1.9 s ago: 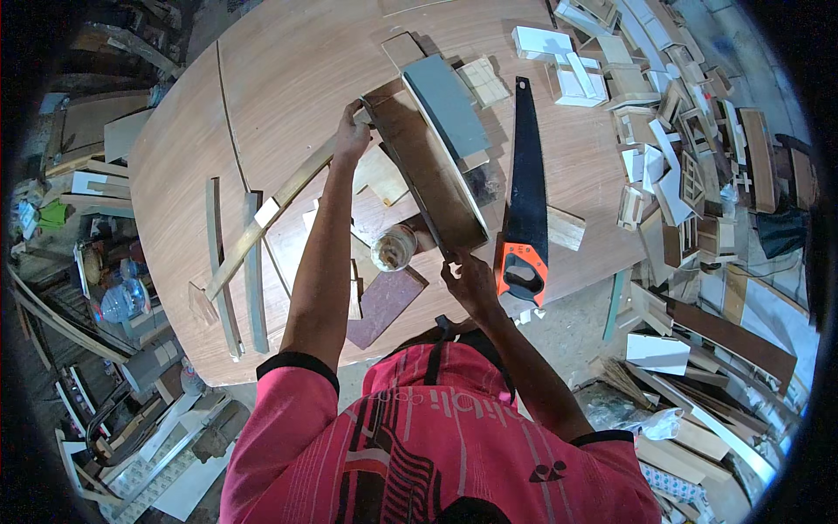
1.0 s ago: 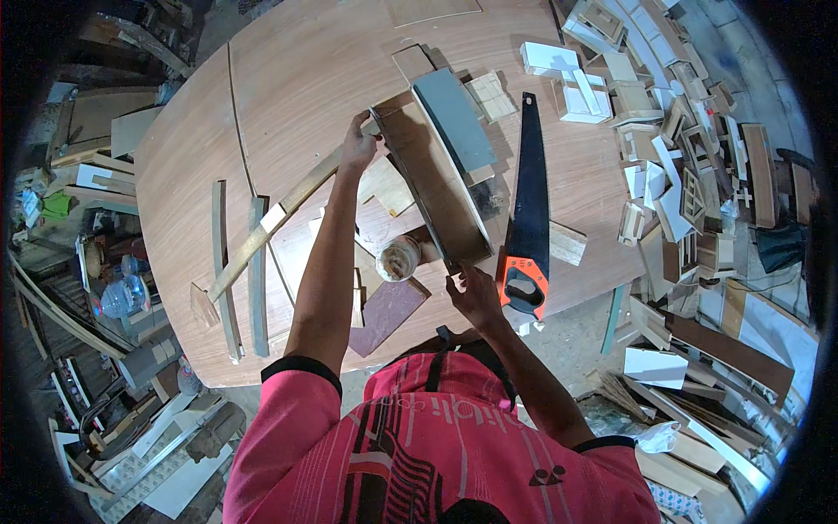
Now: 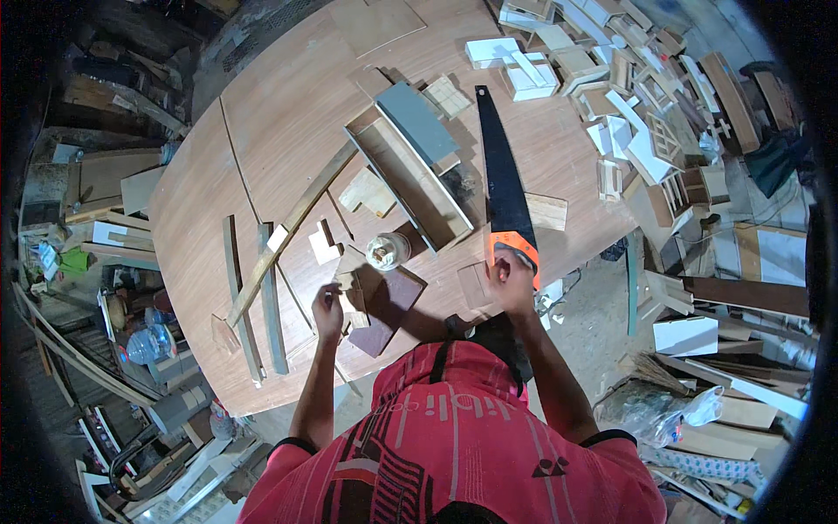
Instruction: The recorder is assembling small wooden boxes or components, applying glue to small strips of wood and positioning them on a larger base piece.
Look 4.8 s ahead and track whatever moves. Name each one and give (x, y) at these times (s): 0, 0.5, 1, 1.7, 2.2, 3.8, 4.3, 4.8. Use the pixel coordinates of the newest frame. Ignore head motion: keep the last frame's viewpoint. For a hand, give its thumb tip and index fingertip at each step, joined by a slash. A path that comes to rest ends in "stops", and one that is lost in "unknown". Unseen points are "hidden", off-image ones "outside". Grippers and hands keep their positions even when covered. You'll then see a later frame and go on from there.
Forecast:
hand saw with orange handle: (505, 194) (504, 193) (507, 197) (510, 228) (510, 207) (516, 203) stops
left hand: (334, 297)/(338, 287) (383, 312)/(389, 301) (474, 304)/(468, 259) (473, 306)/(465, 257) (466, 304)/(454, 266) (448, 278)/(426, 247) (442, 277)/(424, 248) (410, 301)/(392, 275)
right hand: (496, 265)/(497, 256) (505, 284)/(509, 259) (508, 277)/(515, 262) (510, 312)/(518, 293) (511, 285)/(513, 267) (480, 252)/(472, 224) (491, 247)/(482, 223) (500, 269)/(497, 262)

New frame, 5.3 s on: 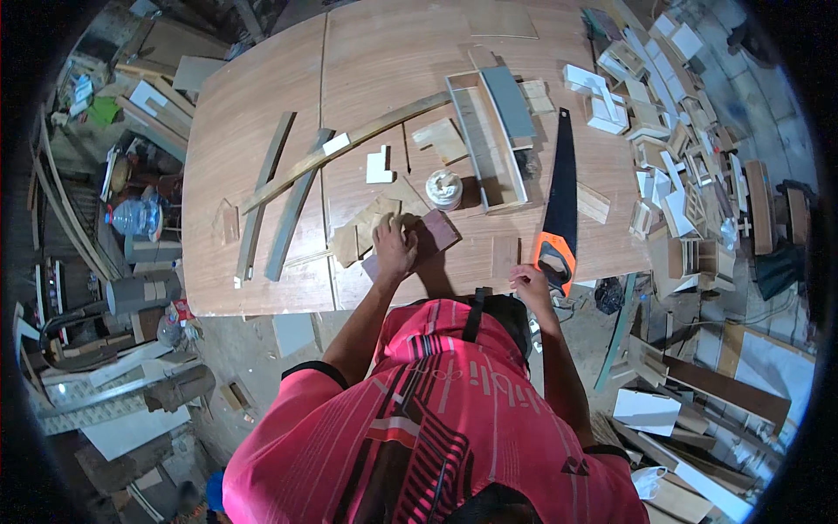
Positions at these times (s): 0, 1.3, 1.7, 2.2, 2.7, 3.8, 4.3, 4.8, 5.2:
bunch of thin plywood panels: (227, 223) (227, 223) (227, 223) (227, 223) (227, 223) (225, 221) (228, 225) (223, 237) (216, 238)
left hand: (417, 238)/(400, 213) (347, 224)/(337, 220) (310, 221)/(289, 214) (301, 233)/(286, 229) (266, 242)/(250, 239) (244, 231)/(228, 236) (233, 223)/(221, 233) (228, 231)/(214, 250) (220, 231)/(209, 251)
right hand: (515, 281)/(513, 272) (472, 266)/(466, 260) (463, 258)/(456, 254) (453, 254)/(448, 252) (463, 262)/(457, 260) (476, 279)/(479, 276) (481, 286)/(487, 285) (477, 286)/(477, 284) (472, 283)/(474, 280)

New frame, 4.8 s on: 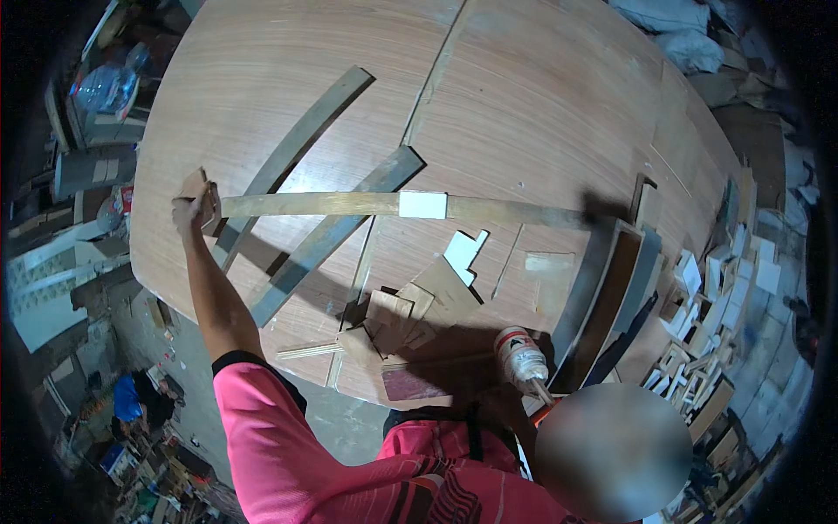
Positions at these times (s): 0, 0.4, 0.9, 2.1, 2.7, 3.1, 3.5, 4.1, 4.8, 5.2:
bunch of thin plywood panels: (198, 193) (186, 212) (486, 456) (596, 417) (586, 411) (587, 414) (581, 411) (574, 429) (590, 430) (601, 424)
small white wooden component: (657, 387) (657, 387) (657, 387) (657, 387) (657, 387) (657, 387) (656, 384) (647, 383) (639, 408) (598, 390)
left hand: (207, 187)/(183, 197) (194, 203)/(174, 217) (468, 456)/(465, 399) (581, 406)/(579, 401) (567, 401)/(565, 399) (571, 405)/(570, 395) (565, 403)/(563, 394) (561, 421)/(559, 411) (575, 422)/(579, 412) (582, 413)/(590, 403)
right hand: (479, 404)/(479, 399) (476, 399)/(478, 395) (523, 425)/(494, 416) (598, 413)/(587, 404) (619, 377)/(634, 368) (628, 368)/(649, 363) (632, 364)/(654, 361) (626, 368)/(652, 361) (619, 391)/(635, 378) (576, 377)/(601, 364)

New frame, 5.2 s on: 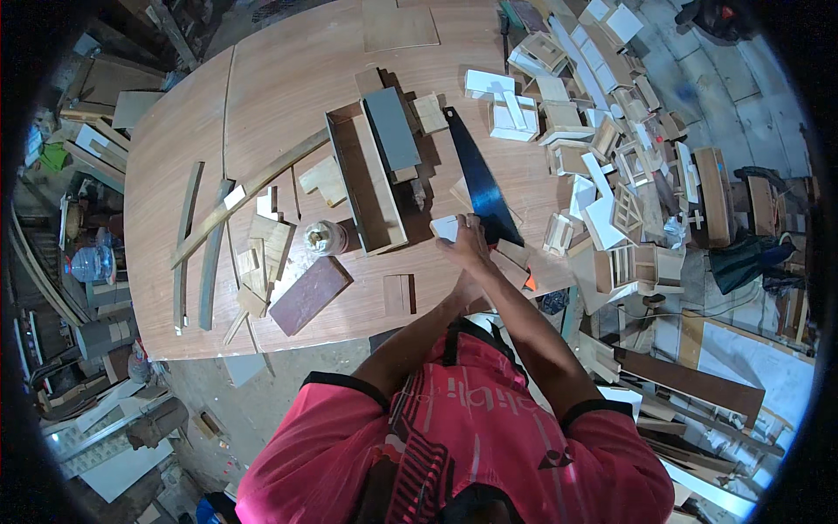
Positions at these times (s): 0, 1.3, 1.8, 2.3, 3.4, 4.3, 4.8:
bunch of thin plywood panels: (511, 265) (430, 286) (428, 283) (439, 272) (426, 224) stops
small white wooden component: (446, 228) (426, 232) (421, 233) (428, 229) (424, 247) stops
left hand: (495, 273)/(493, 257) (421, 291)/(423, 288) (423, 288)/(422, 287) (432, 277)/(431, 279) (429, 263)/(422, 254) (372, 277)/(372, 272) (372, 270)/(360, 250)
right hand: (441, 240)/(461, 214) (441, 241)/(437, 215) (443, 246)/(433, 222) (450, 241)/(451, 225) (440, 249)/(433, 213) (438, 244)/(441, 209) (452, 244)/(453, 223)

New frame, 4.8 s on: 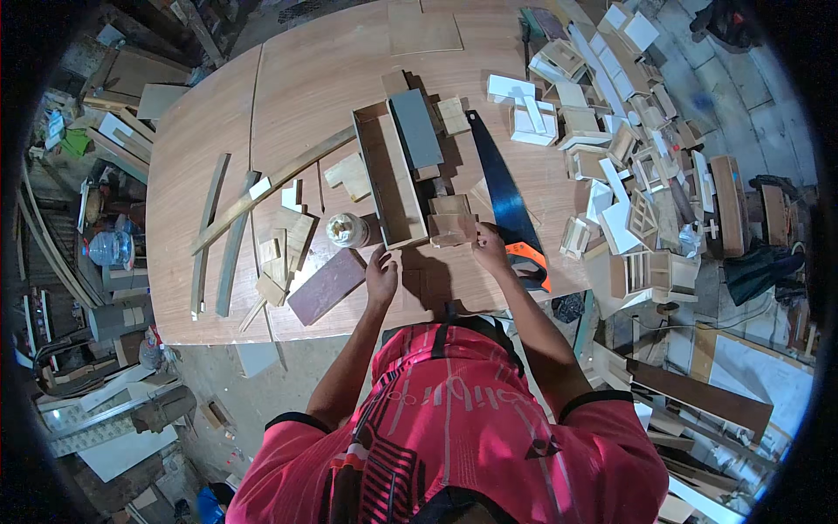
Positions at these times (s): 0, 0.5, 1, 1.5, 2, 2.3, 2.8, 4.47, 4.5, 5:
hand saw with orange handle: (507, 206) (507, 206) (508, 207) (502, 204) (494, 189) (488, 186) (494, 183) (491, 186) (490, 187) (497, 188)
left hand: (393, 264)/(382, 244) (392, 265)/(383, 246) (387, 262)/(382, 245) (392, 263)/(380, 242) (395, 267)/(382, 242) (392, 267)/(383, 243) (393, 265)/(386, 242) (393, 275)/(391, 269) (392, 275)/(391, 269) (394, 283)/(393, 277)
right hand: (472, 243)/(474, 223) (515, 249)/(518, 233) (536, 271)/(543, 256) (524, 264)/(529, 255) (512, 250)/(517, 241) (506, 251)/(512, 241) (492, 226)/(494, 209) (494, 269)/(492, 250) (495, 269)/(492, 248) (499, 255)/(503, 232)

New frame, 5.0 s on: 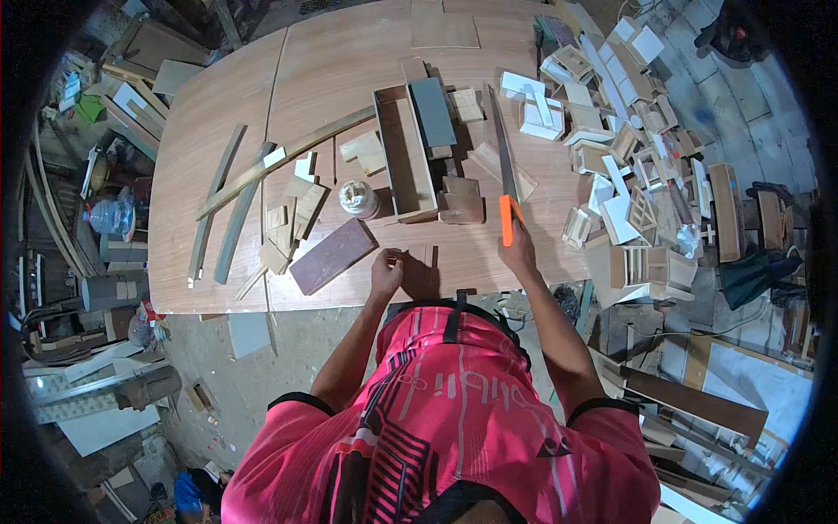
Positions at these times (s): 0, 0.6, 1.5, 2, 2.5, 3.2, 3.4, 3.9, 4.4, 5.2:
hand saw with orange handle: (505, 170) (534, 231) (495, 381) (469, 324) (490, 346) (525, 267) (512, 220) (525, 189) (527, 181) (511, 153)
small brown wood block: (423, 266) (424, 261) (482, 268) stops
left hand: (398, 259)/(399, 253) (430, 281)/(409, 251) (479, 279)/(483, 253) (464, 434)/(466, 373) (398, 388)/(457, 337) (401, 190)/(394, 214) (346, 145)/(350, 170) (330, 150)/(332, 161) (360, 119)/(362, 120) (372, 110)/(373, 111)
right hand: (504, 237)/(509, 216) (526, 294)/(528, 292) (418, 438)/(417, 437) (468, 368)/(464, 358) (504, 387)/(505, 391) (558, 392)/(566, 373) (541, 292)/(546, 288) (550, 254)/(550, 252) (537, 241)/(541, 257) (435, 113)/(446, 102)

